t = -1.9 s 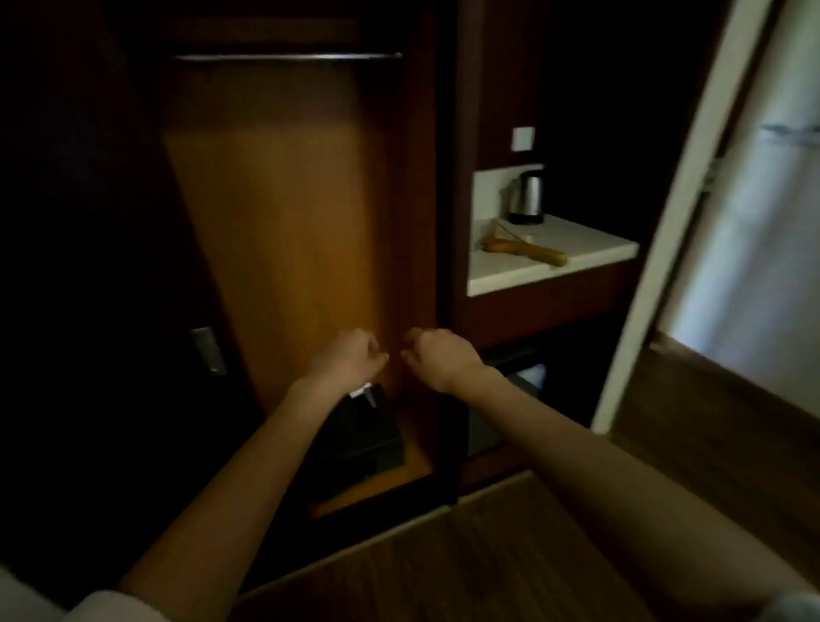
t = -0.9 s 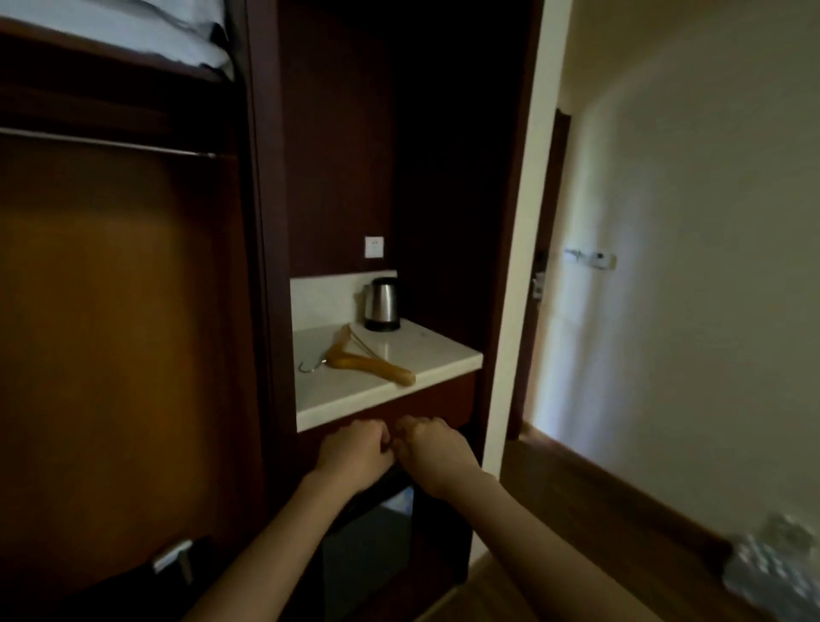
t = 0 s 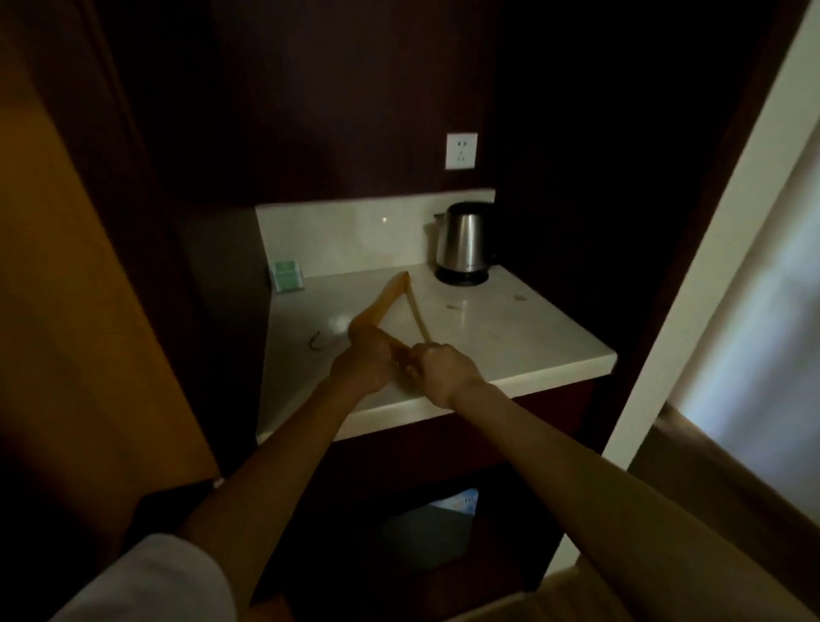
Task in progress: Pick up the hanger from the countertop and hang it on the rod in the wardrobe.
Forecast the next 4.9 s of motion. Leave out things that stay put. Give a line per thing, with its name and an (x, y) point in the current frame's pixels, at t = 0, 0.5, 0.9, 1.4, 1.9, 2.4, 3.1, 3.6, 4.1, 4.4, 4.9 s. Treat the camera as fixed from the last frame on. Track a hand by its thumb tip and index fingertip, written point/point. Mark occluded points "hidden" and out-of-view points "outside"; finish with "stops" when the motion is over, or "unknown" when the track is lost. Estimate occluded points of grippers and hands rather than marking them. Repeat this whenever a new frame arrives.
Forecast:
thick light wooden hanger: (374, 321) (379, 311) (382, 295) (437, 370) outside hidden hidden hidden outside outside outside
left hand: (399, 357)/(399, 355) (372, 337)/(368, 340) (393, 304)/(395, 336) (476, 376)/(456, 389) outside unknown
right hand: (409, 363)/(415, 360) (397, 354)/(401, 342) (398, 336)/(395, 317) (441, 446)/(443, 439) outside unknown

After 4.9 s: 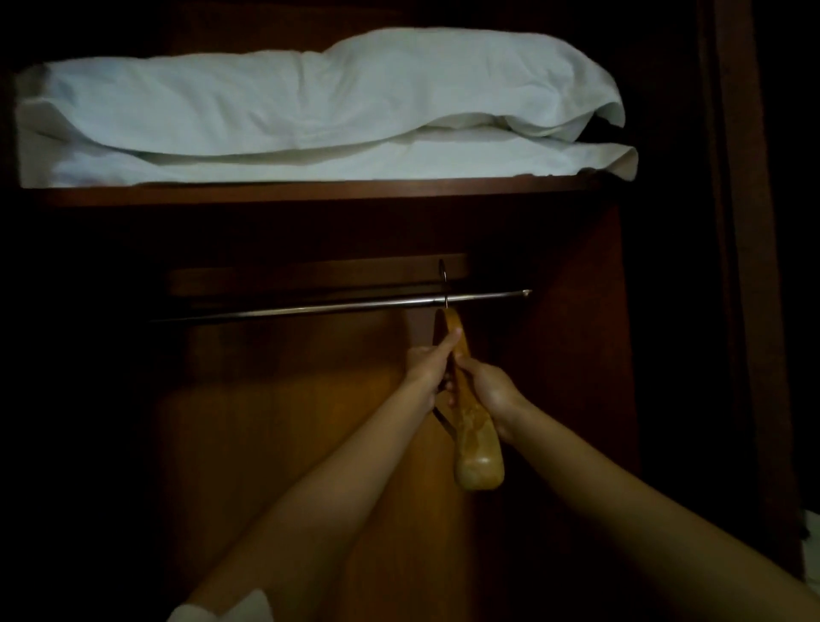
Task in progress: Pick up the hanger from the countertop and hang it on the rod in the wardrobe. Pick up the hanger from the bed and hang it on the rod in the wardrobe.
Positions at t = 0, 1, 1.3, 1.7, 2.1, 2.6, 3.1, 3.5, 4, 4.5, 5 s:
thick light wooden hanger: (465, 378) (478, 406) (467, 378) stops
left hand: (463, 330)/(453, 360) (474, 359)/(469, 396) (380, 432)/(370, 414) outside unknown
right hand: (457, 355)/(443, 377) (471, 386)/(475, 401) (418, 419)/(405, 397) outside unknown

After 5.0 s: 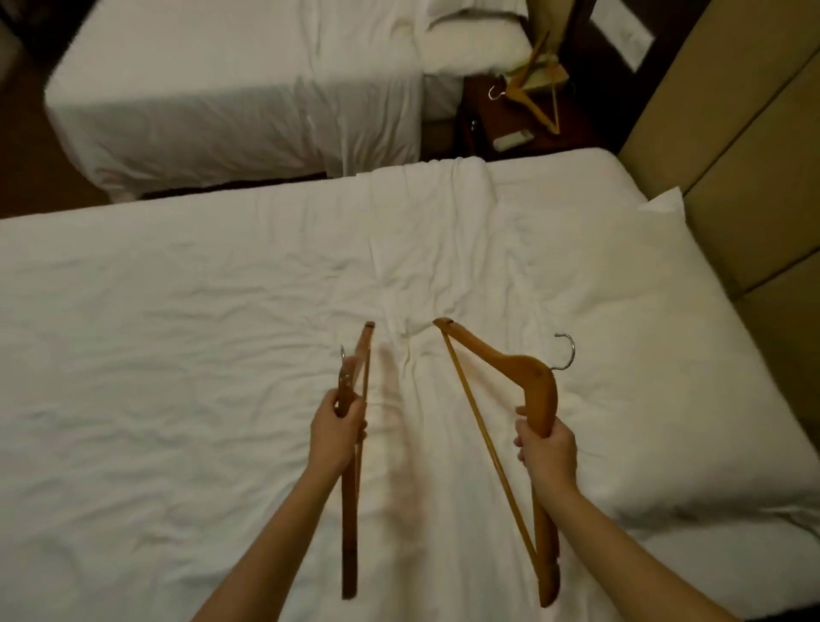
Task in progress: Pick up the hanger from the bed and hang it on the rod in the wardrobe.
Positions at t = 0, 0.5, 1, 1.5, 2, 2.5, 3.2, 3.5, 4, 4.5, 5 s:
slim brown wooden hanger: (350, 417) (517, 422) hidden hidden hidden hidden hidden hidden hidden hidden hidden
slim brown wooden hanger: (525, 398) outside hidden hidden hidden hidden hidden hidden hidden hidden hidden
left hand: (359, 400)/(360, 398) (525, 465)/(523, 438) unknown
right hand: (522, 417)/(519, 409) outside unknown

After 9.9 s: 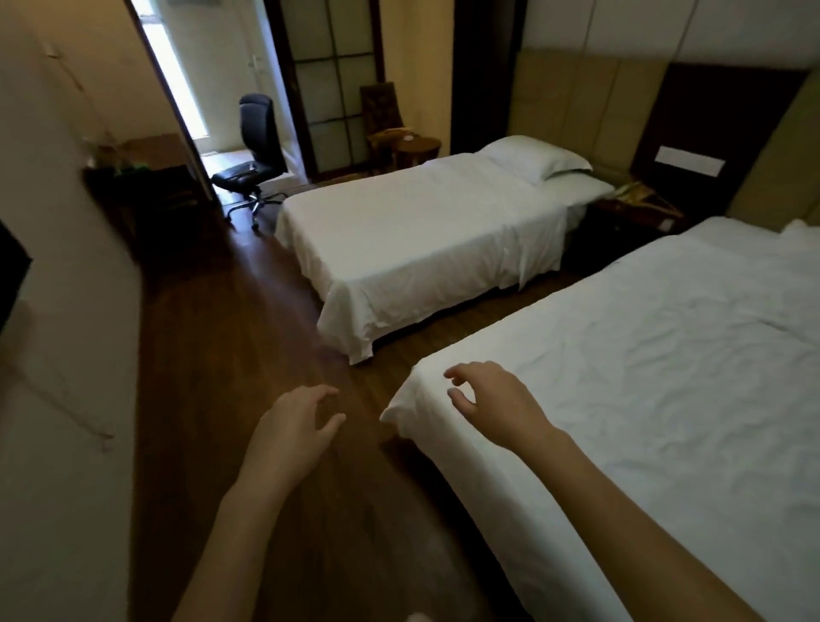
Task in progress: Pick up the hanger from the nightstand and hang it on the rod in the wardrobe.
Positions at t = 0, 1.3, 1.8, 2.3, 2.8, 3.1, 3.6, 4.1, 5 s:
glossy wooden hanger: (641, 199) (641, 199) (641, 199) (641, 199) (641, 199) (641, 199) (634, 205) (641, 180) (576, 120)
left hand: (347, 412)/(340, 382) (424, 173)/(431, 171) (503, 140)/(508, 139) (569, 129)/(573, 128) (613, 134)/(617, 135) (628, 152)/(631, 153) (629, 177)/(633, 179) (633, 167)/(643, 161) (577, 118)/(574, 120)
right hand: (446, 387)/(442, 370) (451, 183)/(457, 184) (524, 150)/(529, 151) (588, 138)/(591, 140) (627, 141)/(630, 142) (639, 166)/(640, 165) (639, 208)/(640, 204) (644, 193)/(642, 189) (585, 114)/(588, 118)

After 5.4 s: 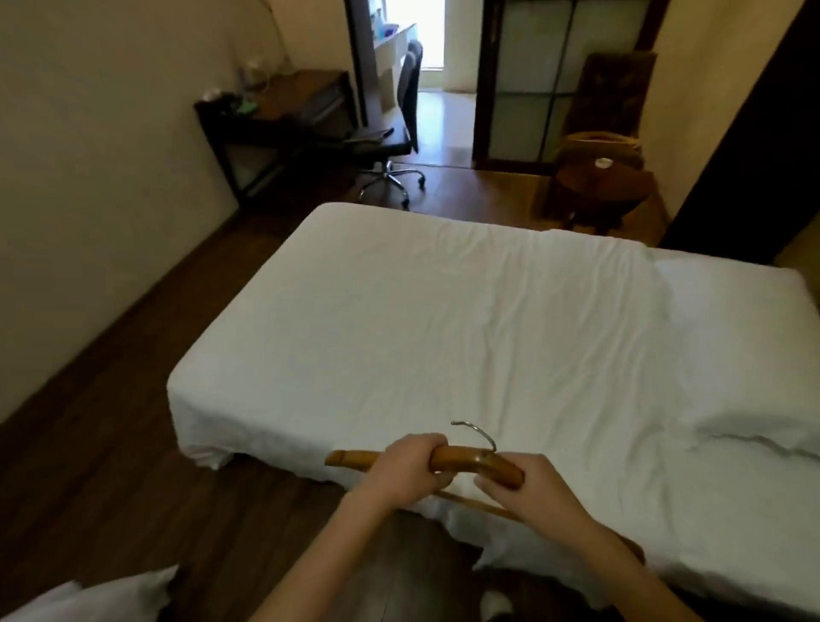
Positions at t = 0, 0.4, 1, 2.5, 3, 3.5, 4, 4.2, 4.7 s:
glossy wooden hanger: (471, 466) (374, 470) (22, 588) outside hidden hidden hidden hidden hidden
left hand: (454, 474)/(447, 470) (363, 485)/(354, 483) (37, 596)/(19, 600) outside unknown
right hand: (475, 484)/(479, 488) (373, 483)/(382, 485) (56, 598)/(71, 589) outside unknown

